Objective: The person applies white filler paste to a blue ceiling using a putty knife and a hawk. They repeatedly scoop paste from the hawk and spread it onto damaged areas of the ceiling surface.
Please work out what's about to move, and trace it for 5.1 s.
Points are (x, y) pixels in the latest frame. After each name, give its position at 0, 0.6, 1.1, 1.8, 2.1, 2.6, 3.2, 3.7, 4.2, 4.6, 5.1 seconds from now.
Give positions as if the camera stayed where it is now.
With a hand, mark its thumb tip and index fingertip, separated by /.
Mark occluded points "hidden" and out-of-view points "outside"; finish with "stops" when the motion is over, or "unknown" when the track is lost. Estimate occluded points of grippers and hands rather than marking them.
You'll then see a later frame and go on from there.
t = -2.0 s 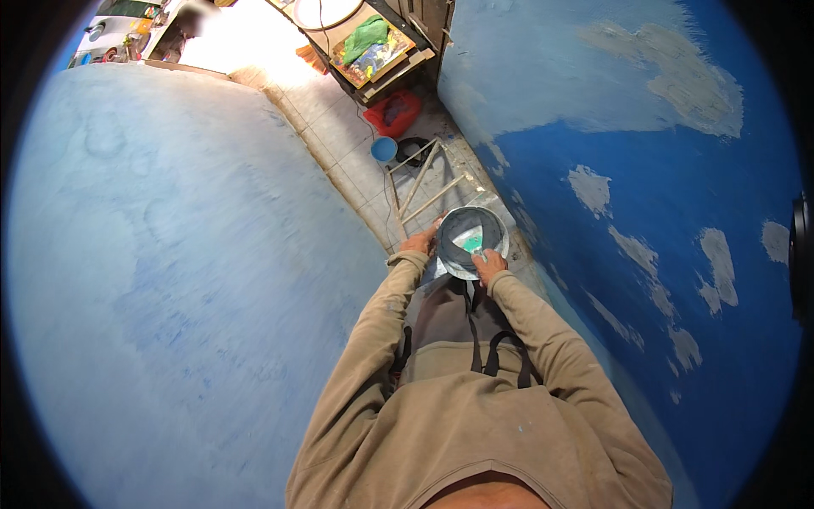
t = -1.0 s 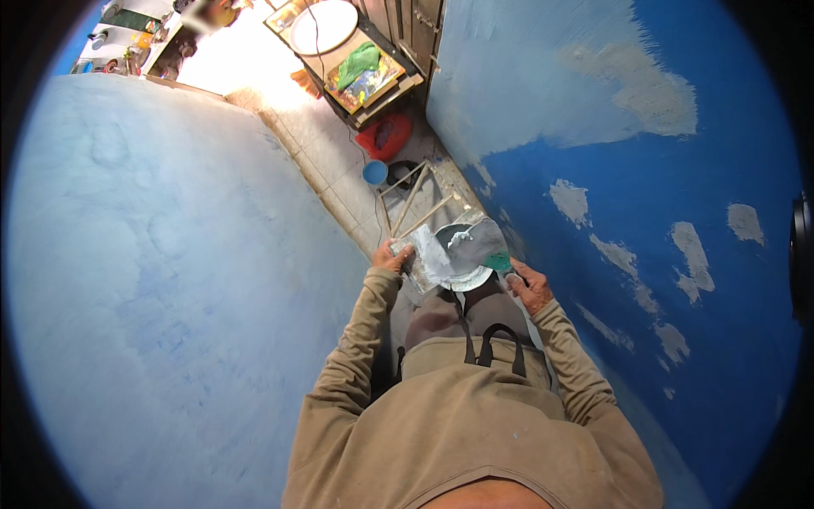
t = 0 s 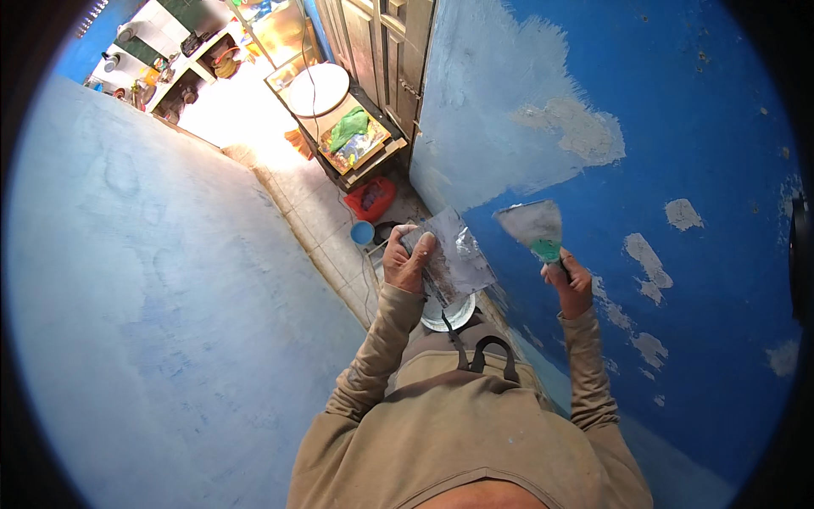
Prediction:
green-handled putty knife: (543, 244) (531, 239) (539, 254) (600, 280) (717, 351) hidden hidden hidden hidden hidden (696, 338)
rectangular metal hawk plate: (450, 255) (460, 253) (463, 232) (440, 222) (436, 217) (449, 207) (450, 206) (438, 214) (435, 208) (466, 208) (655, 242)
left hand: (430, 238)/(420, 230) (435, 236)/(425, 226) (447, 224)/(435, 216) (411, 208)/(400, 205) (416, 200)/(406, 196) (466, 188)/(457, 181) (473, 190)/(465, 181) (469, 192)/(461, 183) (463, 194)/(457, 185) (455, 197)/(453, 186) (641, 232)/(636, 202)
right hand: (550, 267)/(545, 249) (544, 256)/(535, 256) (563, 277)/(538, 253) (618, 309)/(591, 282) (708, 379)/(709, 340) unknown

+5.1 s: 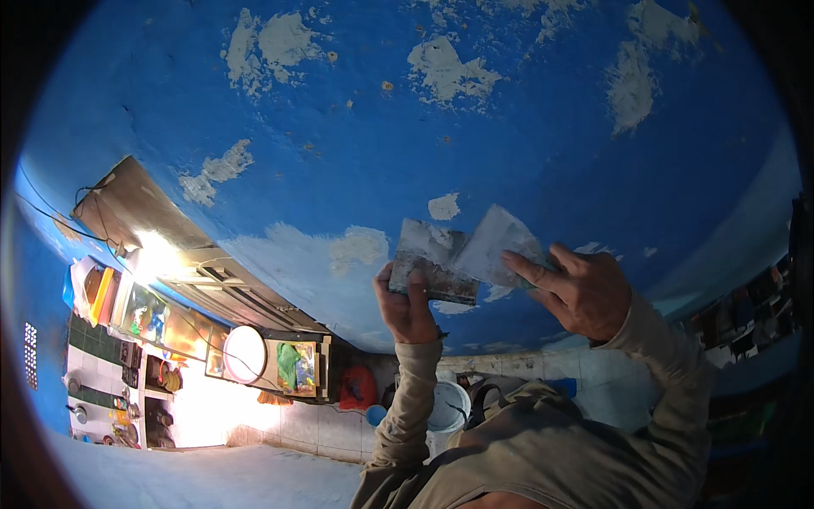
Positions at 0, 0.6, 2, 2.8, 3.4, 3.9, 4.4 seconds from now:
green-handled putty knife: (521, 263) (567, 220) (720, 87) (708, 65) (711, 66) (699, 90) (682, 45)
rectangular metal hawk plate: (435, 261) (399, 274) (380, 323) (378, 327) (372, 329) (368, 337) (367, 348)
left hand: (413, 276)/(398, 262) (381, 297)/(364, 283) (368, 332)/(364, 321) (364, 343)/(361, 328) (368, 345)/(351, 325) stops
right hand: (540, 292)/(513, 255) (589, 246)/(579, 207) (708, 107)/(722, 80) (696, 84)/(707, 56) (695, 75)/(710, 56) (684, 101)/(700, 78) (668, 69)/(694, 46)

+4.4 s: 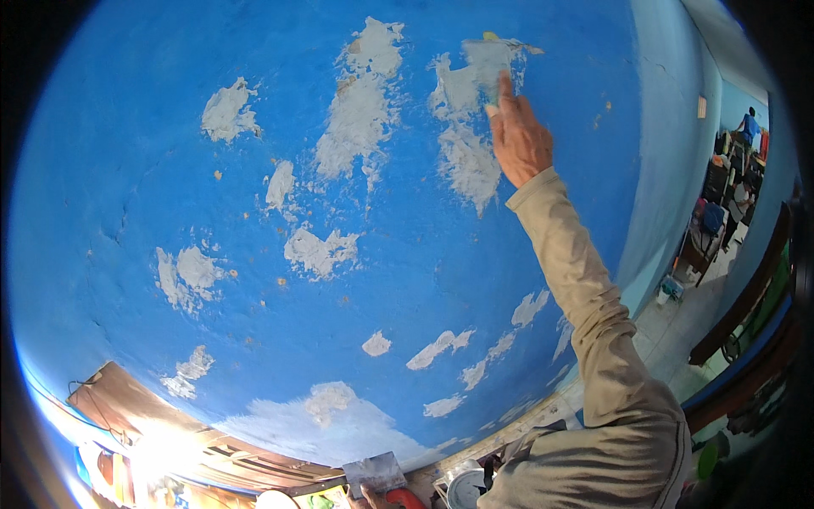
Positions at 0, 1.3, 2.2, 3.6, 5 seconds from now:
green-handled putty knife: (496, 84) (511, 106) (527, 129) (568, 144) (569, 71)
rectangular metal hawk plate: (374, 475) (381, 469) (385, 452) (367, 451) (375, 453)
left hand: (371, 471)/(353, 465) (378, 473)/(365, 470) (374, 467)/(362, 461) (354, 464)/(346, 461) (372, 465)/(352, 460)
right hand: (496, 117)/(506, 75) (511, 136)/(507, 98) (538, 153)/(521, 120) (586, 156)/(569, 161) (593, 89)/(565, 66)

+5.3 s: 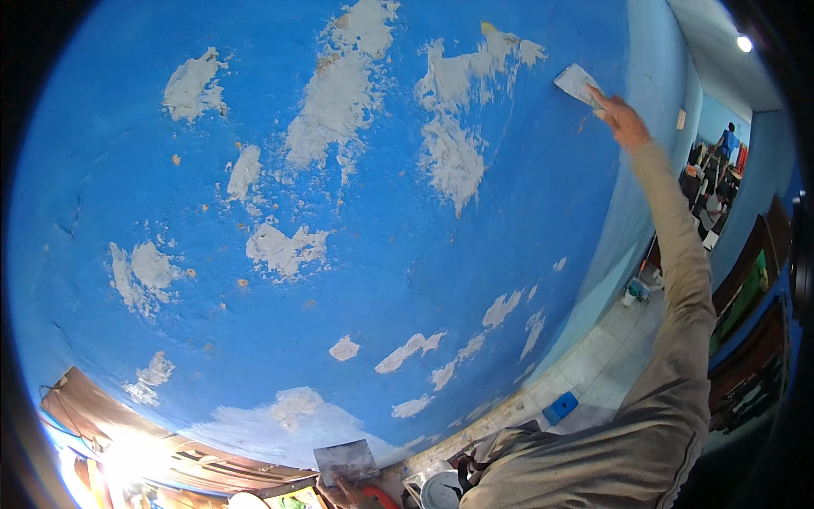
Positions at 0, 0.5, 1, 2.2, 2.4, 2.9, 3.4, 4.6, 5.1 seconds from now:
green-handled putty knife: (589, 93) (520, 80) (558, 70) (556, 93) (528, 70) (526, 75) (567, 112) (537, 13) (494, 210)
rectangular metal hawk plate: (346, 462) (343, 467) (343, 461) (351, 448) (356, 460) (352, 451) (349, 448) (358, 457) (368, 437)
left hand: (332, 471)/(310, 469) (338, 480)/(319, 476) (332, 475)/(324, 473) (337, 458)/(329, 457) (343, 466)/(338, 464) (338, 460)/(328, 457) (337, 458)/(328, 456) (349, 467)/(340, 464) (350, 450)/(336, 445)
right hand: (597, 110)/(586, 83) (509, 107)/(520, 75) (554, 82)/(555, 74) (550, 109)/(554, 91) (527, 86)/(532, 68) (519, 102)/(527, 67) (574, 129)/(572, 95) outside (498, 195)/(479, 183)

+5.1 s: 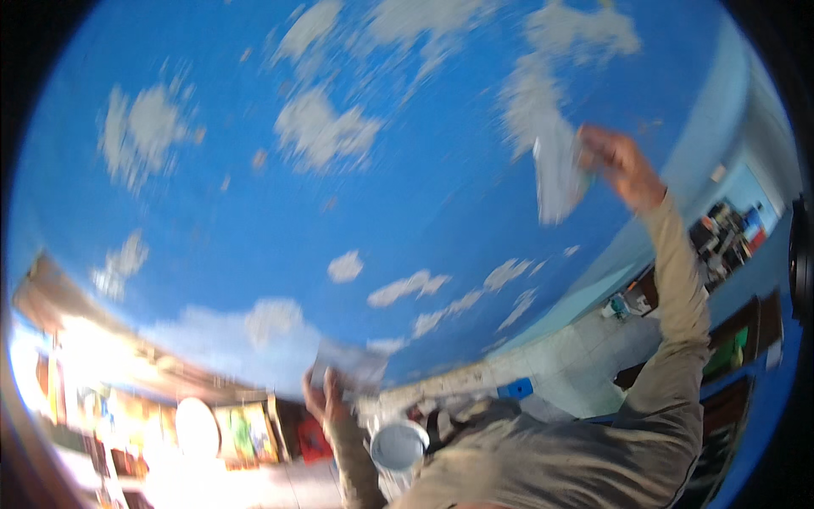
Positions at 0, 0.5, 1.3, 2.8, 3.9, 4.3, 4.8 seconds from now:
green-handled putty knife: (574, 171) (391, 333) (386, 355) (495, 230) (641, 30) (651, 25) (660, 17)
rectangular metal hawk plate: (350, 366) (355, 393) (332, 398) (324, 398) (337, 407) stops
left hand: (328, 377)/(314, 368) (329, 398)/(311, 387) (310, 407)/(295, 399) (323, 411)/(312, 397) (325, 411)/(314, 398) (324, 410)/(312, 397) (325, 423)/(315, 410)
right hand: (586, 157)/(565, 139) (384, 329)/(391, 327) (408, 344)/(383, 342) (502, 246)/(492, 224) (643, 24)/(647, 27) (657, 21)/(658, 23) (667, 7)/(669, 8)

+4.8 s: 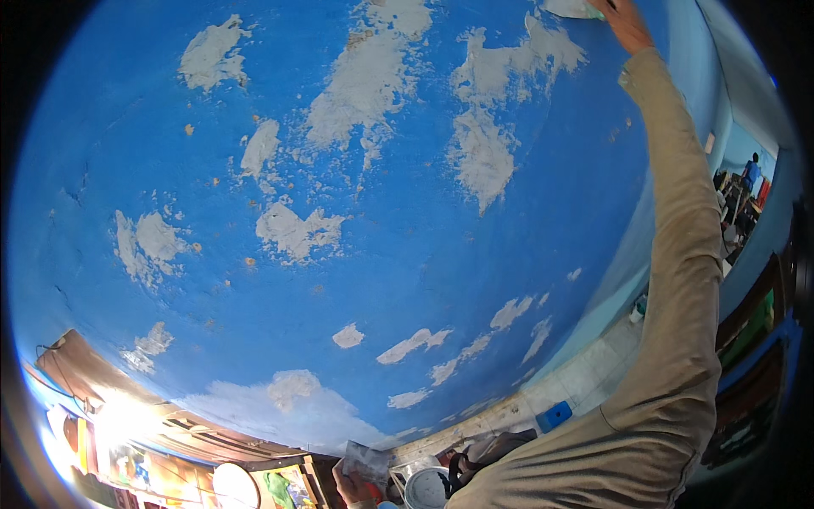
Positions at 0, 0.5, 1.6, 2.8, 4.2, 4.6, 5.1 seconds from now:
green-handled putty knife: (584, 9) (580, 10) (553, 90) (524, 108) (448, 476) (447, 485) (445, 484)
rectangular metal hawk plate: (366, 463) (366, 468) (355, 477) (356, 475) outside outside outside
left hand: (354, 478)/(343, 467) (355, 470)/(341, 460) (357, 475)/(347, 465) (359, 476)/(351, 467) outside/(405, 508) (417, 508)/(417, 508) (417, 508)/(420, 508)
right hand: outside (585, 2)/(591, 5) (536, 114)/(558, 84) (517, 135)/(530, 98) (461, 473)/(449, 472) (458, 480)/(446, 482) (456, 481)/(442, 480)

